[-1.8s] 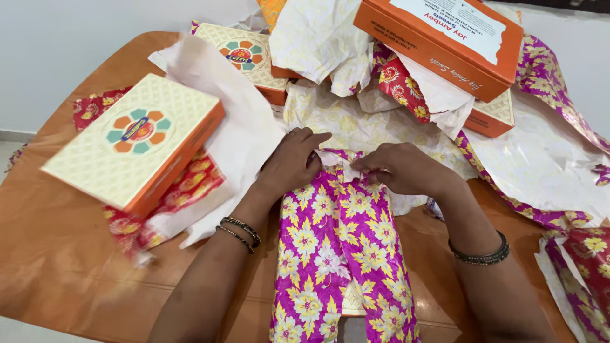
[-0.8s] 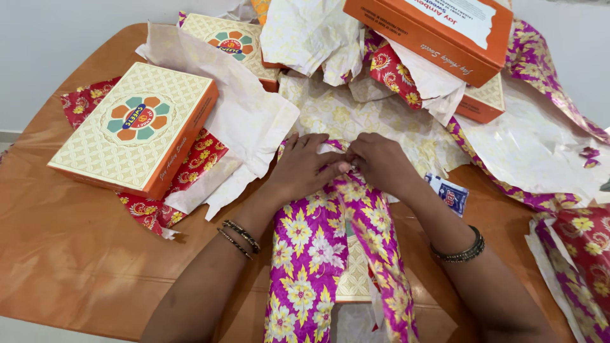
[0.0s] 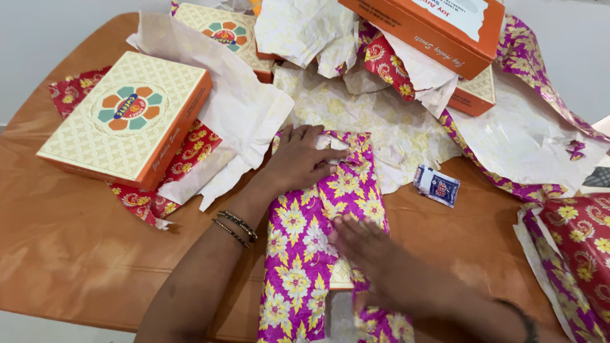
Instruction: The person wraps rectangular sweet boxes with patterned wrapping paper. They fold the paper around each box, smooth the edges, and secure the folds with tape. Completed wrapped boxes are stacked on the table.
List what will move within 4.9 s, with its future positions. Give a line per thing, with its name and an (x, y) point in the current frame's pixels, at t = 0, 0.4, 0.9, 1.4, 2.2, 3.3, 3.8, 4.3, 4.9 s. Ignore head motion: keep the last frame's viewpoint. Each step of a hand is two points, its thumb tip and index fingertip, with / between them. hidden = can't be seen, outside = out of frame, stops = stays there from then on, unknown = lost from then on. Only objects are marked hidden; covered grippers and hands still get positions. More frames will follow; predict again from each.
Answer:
sweet box in purple floral wrapping paper: (329, 224) (329, 225) (323, 223) (327, 222) (326, 223) (335, 218) (347, 202) (351, 207) (343, 205)
left hand: (333, 171)/(346, 155) (333, 171)/(346, 156) (331, 169)/(346, 154) (334, 169)/(348, 153) (335, 172)/(347, 154) (274, 186)/(278, 165) (292, 198)/(286, 199) (314, 199)/(317, 183) (307, 198)/(314, 185)
right hand: (349, 300)/(329, 239) (395, 294)/(373, 273) (378, 327)/(357, 279) (390, 317)/(371, 303) (386, 334)/(360, 304) (410, 217)/(400, 203) (418, 149)/(414, 136) (406, 168)/(399, 158) (439, 211)/(431, 209)

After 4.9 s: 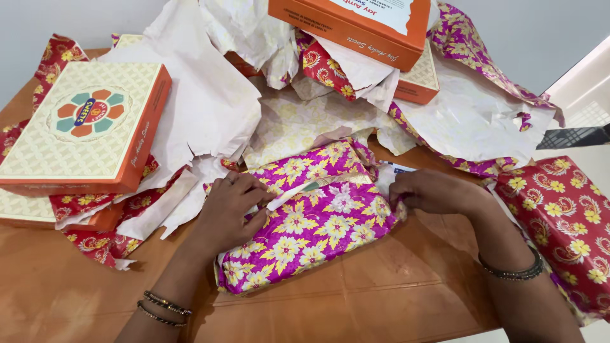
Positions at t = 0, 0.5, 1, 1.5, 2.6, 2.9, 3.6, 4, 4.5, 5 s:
sweet box in purple floral wrapping paper: (305, 214) (305, 214) (306, 215) (305, 216) (292, 222) (293, 221) (282, 257) (288, 184) (294, 184) (294, 180)
left hand: (266, 214)/(272, 199) (267, 215)/(272, 199) (268, 215)/(272, 200) (273, 218)/(273, 202) (261, 238)/(274, 217) (268, 273)/(272, 225) (208, 186)/(256, 206) (184, 115)/(241, 135) (182, 146)/(225, 142) (184, 146)/(213, 159)
right hand: (400, 205)/(392, 205) (388, 197)/(390, 149) (378, 187)/(376, 160) (366, 188)/(365, 161) (397, 236)/(355, 212) (370, 257)/(346, 209) (361, 246)/(349, 215) (345, 116)/(343, 132) (394, 113)/(352, 128) (382, 140)/(386, 138)

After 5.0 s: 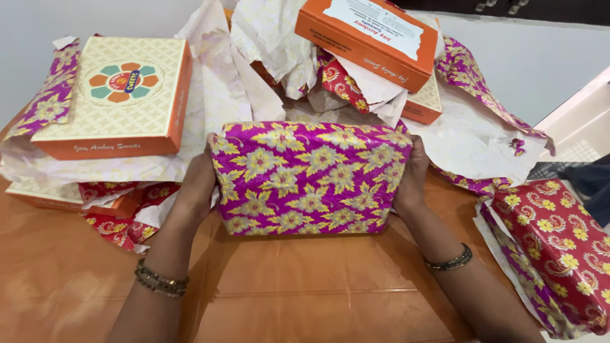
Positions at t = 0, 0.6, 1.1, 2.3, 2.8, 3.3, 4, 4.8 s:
sweet box in purple floral wrapping paper: (310, 177) (309, 173) (310, 174) (313, 175) (310, 170) (311, 171) (310, 169) (135, 262)
left hand: (212, 140)/(235, 155) (209, 146)/(241, 143) (217, 146)/(244, 149) (224, 157)/(231, 171) (231, 153)/(246, 159) (228, 155)/(246, 156) (229, 153)/(242, 149) outside/(49, 283)
right hand: (393, 144)/(396, 143) (391, 142)/(385, 136) (407, 155)/(373, 147) (393, 158)/(388, 141) (400, 162)/(385, 145) (397, 157)/(375, 149) (395, 155)/(373, 150) (249, 202)/(240, 183)

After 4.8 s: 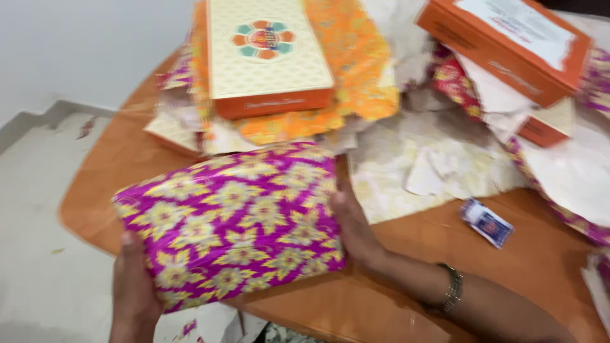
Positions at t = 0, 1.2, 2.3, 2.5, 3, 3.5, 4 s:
sweet box in purple floral wrapping paper: (234, 224) (116, 208) (116, 206) (106, 209) (125, 203) stops
cream and orange sweet box: (267, 50) (267, 50) (267, 50) (267, 50) (267, 50) (270, 56) (392, 104)
left hand: (122, 233)/(154, 222) (70, 147)/(87, 171) (102, 141)/(78, 127) (194, 203)/(171, 166) (198, 128)/(187, 113) (231, 78)/(205, 79) (355, 188)/(325, 137)
right hand: (338, 192)/(326, 172) (205, 212)/(204, 214) (220, 217)/(208, 171) (218, 219)/(203, 184) (291, 237)/(277, 215) (330, 239)/(326, 228) (509, 185)/(451, 147)

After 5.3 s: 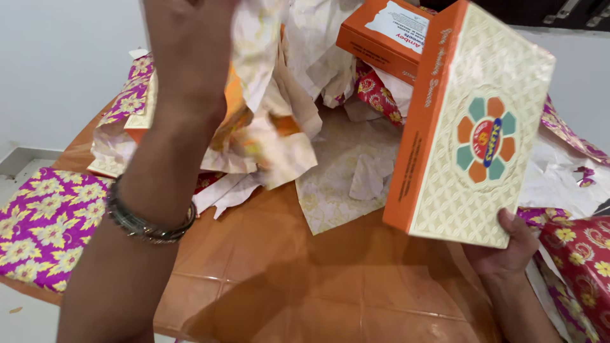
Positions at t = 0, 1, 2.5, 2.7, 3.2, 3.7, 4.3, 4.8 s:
cream and orange sweet box: (474, 131) (398, 145) (384, 196) (473, 224) (469, 233) (354, 235) (326, 247) (327, 246)
orange floral wrapping paper: (262, 100) (134, 174) (222, 190) (262, 201) (271, 232) (281, 248) (257, 248) (257, 247)
left hand: outside/(223, 11) outside/(3, 238) (117, 309)/(108, 293) (168, 325)/(162, 310) (128, 291)/(123, 275) (170, 234)/(172, 217) (180, 216)/(193, 178) (230, 196)/(242, 158)
right hand: (504, 214)/(483, 176) (442, 207)/(422, 180) (457, 247)/(439, 206) (545, 300)/(520, 257) (520, 303)/(503, 276) (407, 271)/(393, 246) (383, 283)/(374, 267) (391, 280)/(377, 265)

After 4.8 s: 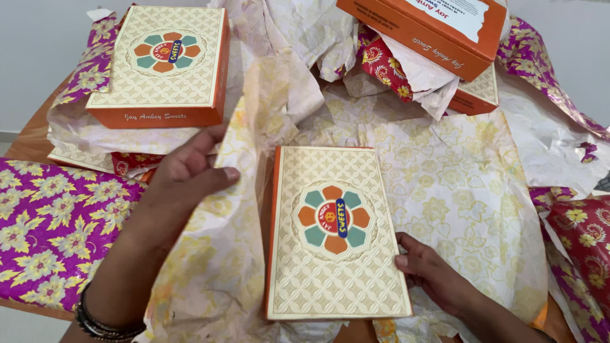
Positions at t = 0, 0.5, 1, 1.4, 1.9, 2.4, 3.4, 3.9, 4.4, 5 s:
cream and orange sweet box: (334, 227) (325, 238) (329, 236) (352, 244) (375, 231) (371, 212) stops
orange floral wrapping paper: (262, 229) (255, 237) (406, 218) (392, 219) (375, 220) (373, 224) (377, 219) (378, 231) (387, 233) (394, 241)
left hand: (235, 175)/(245, 133) (212, 193)/(221, 152) (282, 194)/(286, 148) (332, 218)/(331, 177) (334, 252)/(330, 203) (315, 212)/(321, 187) (295, 117)/(283, 101) (363, 273)/(363, 216) (363, 297)/(369, 219) (381, 214)/(382, 156)
right hand: (397, 259)/(379, 244) (388, 269)/(372, 252) (386, 270)/(370, 252) (381, 285)/(376, 265) (387, 274)/(378, 241) (358, 286)/(345, 254) (360, 281)/(347, 258) (470, 223)/(479, 195) (525, 264)/(562, 228) (491, 232)/(505, 165)

